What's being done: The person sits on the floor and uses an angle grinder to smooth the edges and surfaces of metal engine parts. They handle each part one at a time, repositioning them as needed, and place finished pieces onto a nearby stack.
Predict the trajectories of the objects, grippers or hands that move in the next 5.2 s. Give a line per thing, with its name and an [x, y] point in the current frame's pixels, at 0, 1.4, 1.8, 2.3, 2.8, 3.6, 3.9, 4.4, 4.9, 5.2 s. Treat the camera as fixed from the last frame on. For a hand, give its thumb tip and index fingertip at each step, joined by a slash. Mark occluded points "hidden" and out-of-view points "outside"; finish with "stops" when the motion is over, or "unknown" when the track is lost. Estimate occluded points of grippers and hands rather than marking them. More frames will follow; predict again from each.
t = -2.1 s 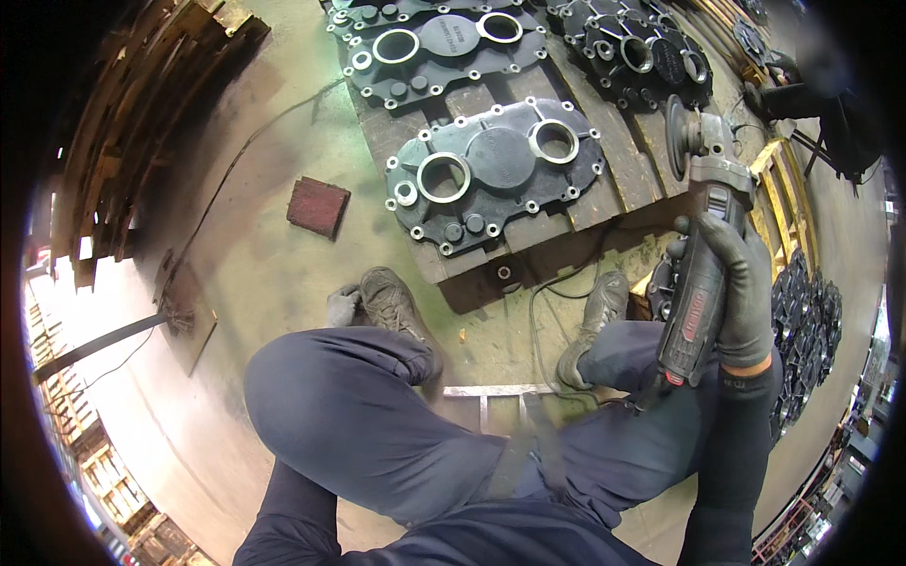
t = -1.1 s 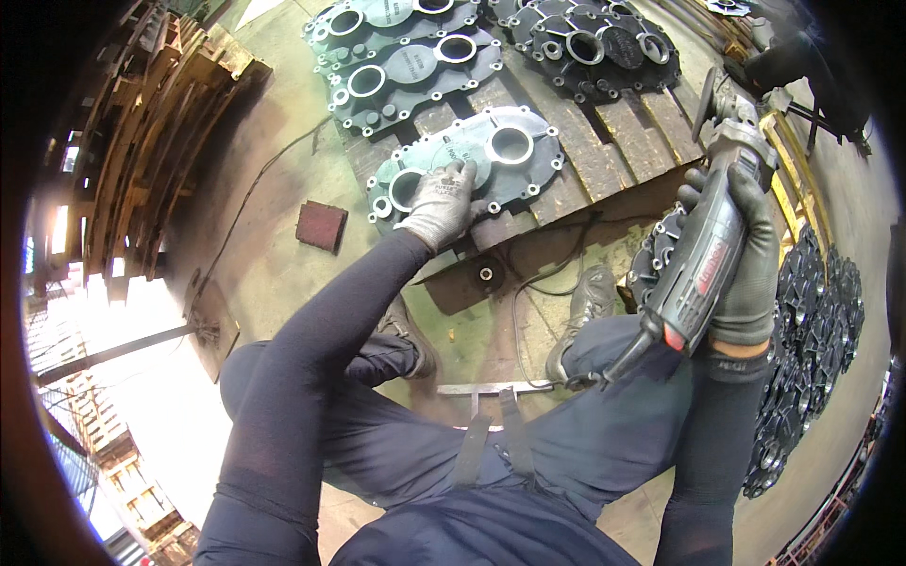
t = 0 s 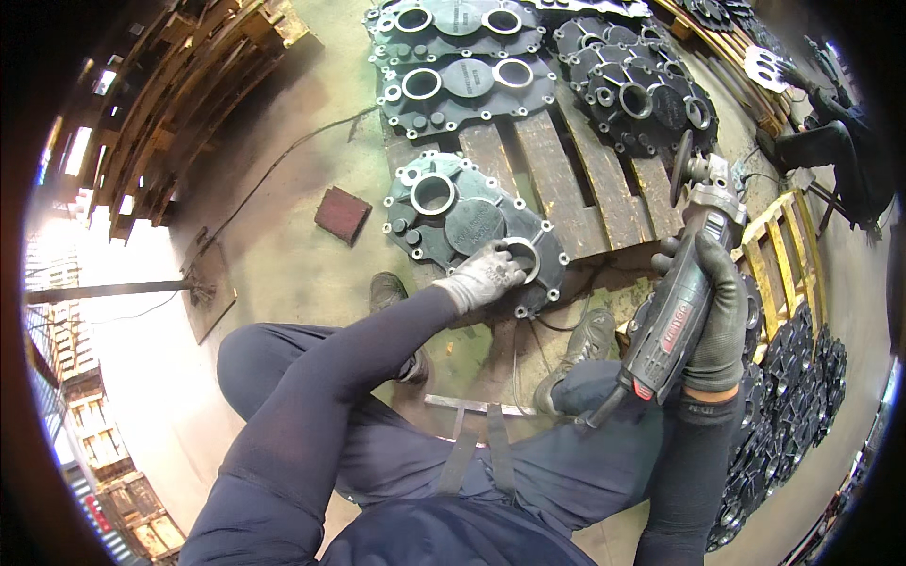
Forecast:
angle grinder: [688, 276] [702, 282] [693, 281] [695, 280] [670, 259] [630, 261] [621, 257] [620, 272] [630, 259] [634, 264]
metal gearbox cover with two round holes: [474, 229] [515, 232] [510, 231] [493, 219] [482, 221] [478, 195] stops
left hand: [507, 280]/[515, 277] [543, 236]/[567, 223] [493, 330]/[484, 327] [503, 217]/[496, 208] [532, 240]/[535, 237] [496, 234]/[490, 204] [497, 249]/[489, 223] [496, 258]/[498, 233] stops
right hand: [707, 240]/[677, 241] [715, 259]/[689, 260] [705, 251]/[678, 256] [708, 248]/[683, 255] [660, 232]/[660, 232] [607, 256]/[624, 229] [605, 258]/[620, 231] [618, 284]/[627, 254] [605, 256]/[624, 236] [603, 246]/[615, 245]

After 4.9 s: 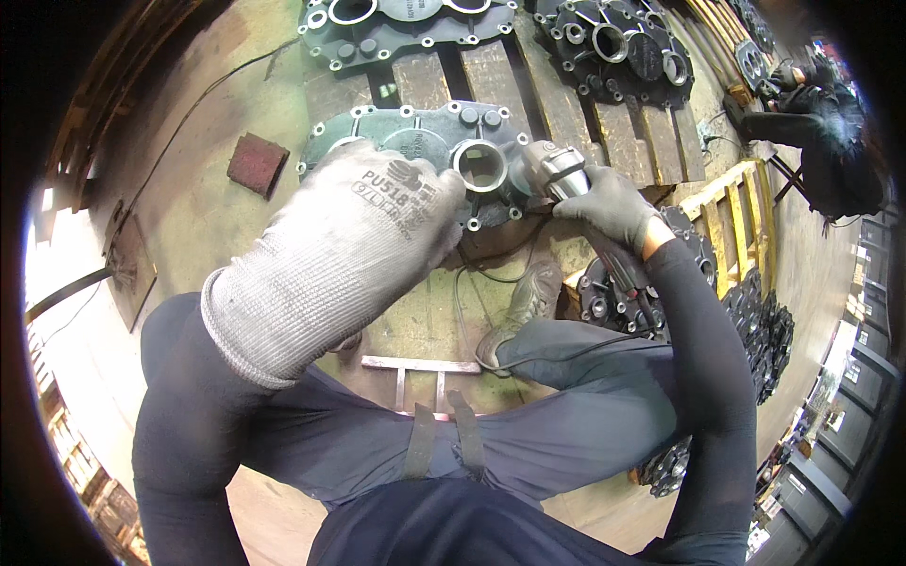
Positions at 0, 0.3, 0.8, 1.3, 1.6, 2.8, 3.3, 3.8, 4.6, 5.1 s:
angle grinder: [589, 215] [594, 221] [581, 256] [567, 235] [585, 231] [540, 187] [531, 213] [581, 198] [492, 258] [499, 246]
left hand: [437, 226]/[439, 188] [437, 229]/[441, 191] [446, 227]/[442, 195] [451, 221]/[446, 190] [447, 224]/[440, 194] [370, 141]/[364, 105] [385, 148]/[387, 115] [418, 152]/[409, 124] [417, 156]/[406, 106] [376, 155]/[367, 115]
right hand: [561, 211]/[581, 187] [560, 200]/[571, 197] [565, 235]/[570, 234] [563, 253]/[581, 210] [582, 246]/[599, 201] [504, 183]/[530, 157] [533, 237]/[538, 189] [556, 205]/[575, 170] [477, 235]/[485, 237] [473, 247]/[512, 233]

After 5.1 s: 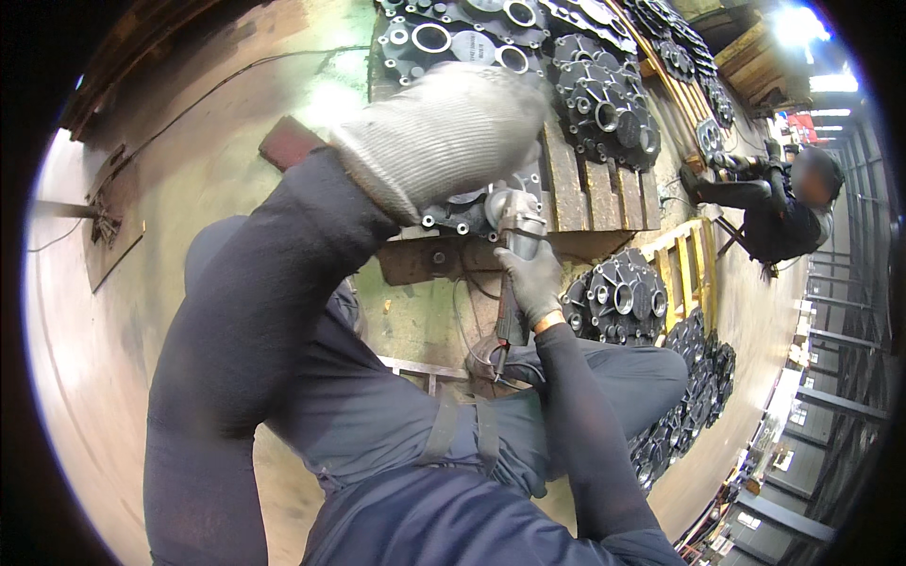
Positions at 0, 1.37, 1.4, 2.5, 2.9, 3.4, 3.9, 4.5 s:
angle grinder: [518, 255] [482, 222] [483, 222] [479, 219] [511, 204] [501, 199] [490, 195] [459, 264]
left hand: [530, 146]/[517, 122] [471, 78]/[479, 70] [472, 76]/[482, 67] [441, 54]/[449, 38] [424, 79]/[428, 54] [410, 75]/[420, 55] [431, 76]/[441, 58] [439, 69]/[449, 60]
right hand: [501, 251]/[527, 248] [466, 174]/[463, 181] [466, 169]/[462, 177] [435, 171]/[431, 160] [448, 168]/[462, 150] [441, 191]/[444, 160] [493, 198]/[497, 179] [442, 243]/[449, 240]

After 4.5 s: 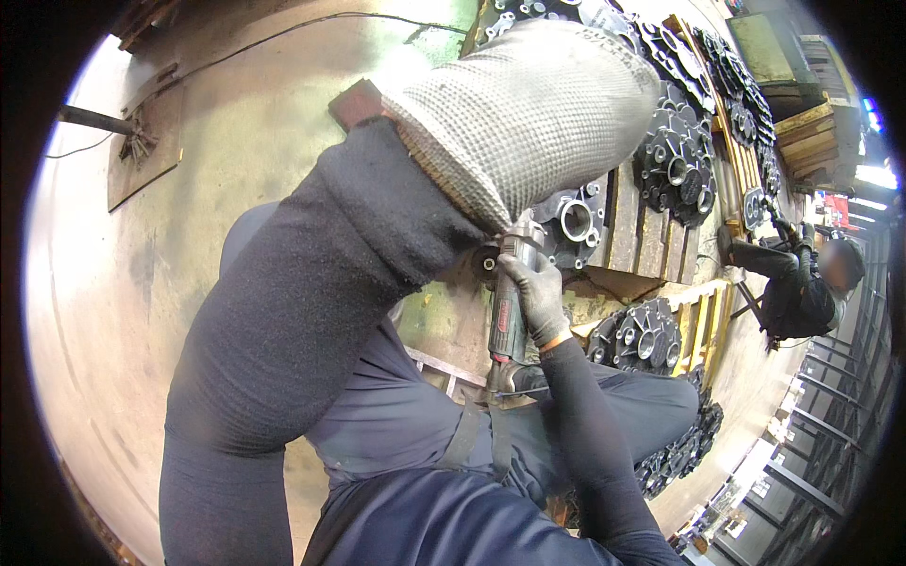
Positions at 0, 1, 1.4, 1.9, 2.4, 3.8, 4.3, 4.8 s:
angle grinder: [514, 280] [570, 275] [682, 288] [713, 302] [702, 318] [604, 317] [592, 324] [584, 317]
metal gearbox cover with two round holes: [552, 219] [552, 219] [552, 219] [552, 219] [592, 222] [555, 201] [540, 197] [570, 225]
left hand: [600, 112]/[608, 104] [609, 141]/[598, 118] [599, 164]/[582, 138] [501, 238]/[525, 203] [512, 238]/[531, 185] [551, 204]/[571, 184] [543, 207]/[569, 196] [667, 201]/[677, 166]
right hand: [504, 257]/[508, 253] [574, 253]/[560, 243] [700, 266]/[686, 251] [743, 281]/[719, 263] [735, 297]/[711, 278] [597, 307]/[609, 305] [586, 315]/[598, 313] [576, 314]/[592, 312]

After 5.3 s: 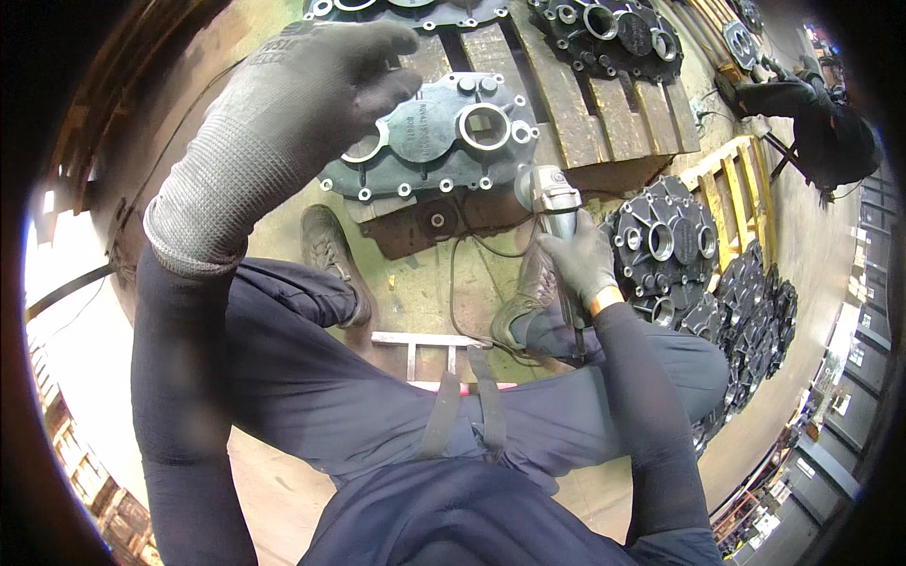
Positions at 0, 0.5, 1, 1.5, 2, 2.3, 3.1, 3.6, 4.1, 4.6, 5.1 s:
angle grinder: [563, 238] [564, 236] [565, 247] [532, 248] [510, 247] [500, 243] [491, 259] [461, 247] [462, 260] [498, 255] [481, 261]
left hand: [407, 75]/[406, 39] [423, 88]/[422, 46] [420, 73]/[404, 65] [423, 83]/[403, 69] [415, 81]/[388, 83] [386, 91]/[383, 80] [362, 129]/[385, 83] [347, 112]/[357, 76] [335, 108]/[343, 83] [378, 106]/[376, 98] [338, 122]/[369, 47]
right hand: [543, 234]/[570, 225] [548, 235]/[575, 222] [541, 248]/[568, 232] [511, 250]/[537, 232] [492, 258]/[513, 227] [482, 254]/[505, 223] [476, 275]/[498, 241] [444, 262]/[468, 228] [449, 279]/[468, 245] [481, 265]/[500, 236] [465, 277]/[483, 243]

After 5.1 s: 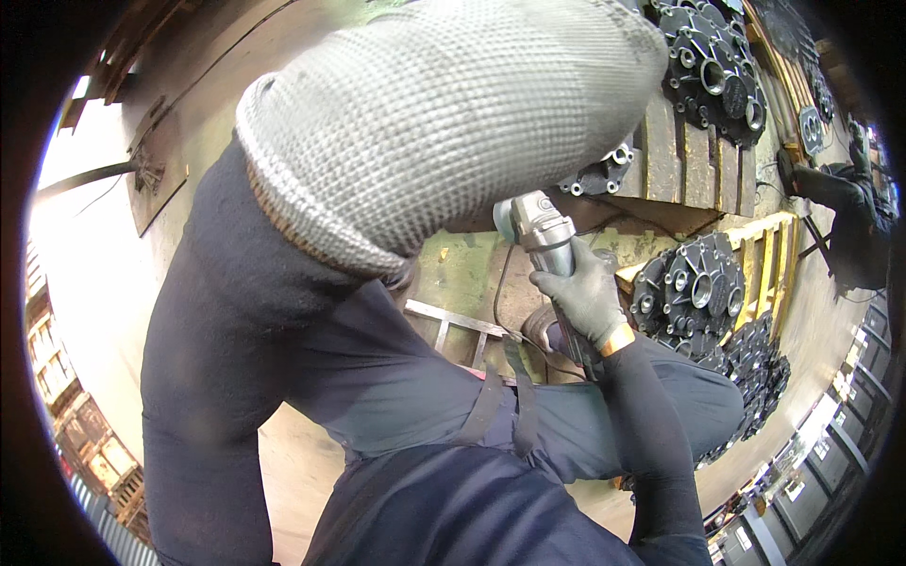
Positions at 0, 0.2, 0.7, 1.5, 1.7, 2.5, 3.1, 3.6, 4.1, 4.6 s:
angle grinder: [555, 262] [528, 252] [506, 230] [502, 270] [511, 276] [494, 271] [494, 262] [538, 206] [807, 249] [783, 269]
metal gearbox cover with two round holes: [592, 173] [592, 173] [592, 173] [592, 173] [592, 173] [592, 173] [592, 173] [592, 173] [592, 173] [510, 115]
left hand: [587, 102]/[633, 47] [583, 89]/[619, 36] [550, 55]/[576, 4] [499, 30]/outside [487, 25]/outside [471, 20]/outside [496, 28]/outside outside [521, 170]/[542, 124] [495, 168]/[525, 119]
right hand: [539, 274]/[559, 245] [511, 264]/[534, 229] [483, 239]/[509, 210] [450, 224]/[472, 191] [448, 217]/[468, 182] [444, 237]/[465, 201] [438, 212]/[462, 180] [515, 213]/[534, 182] [849, 234]/[815, 202] [827, 248]/[791, 222]

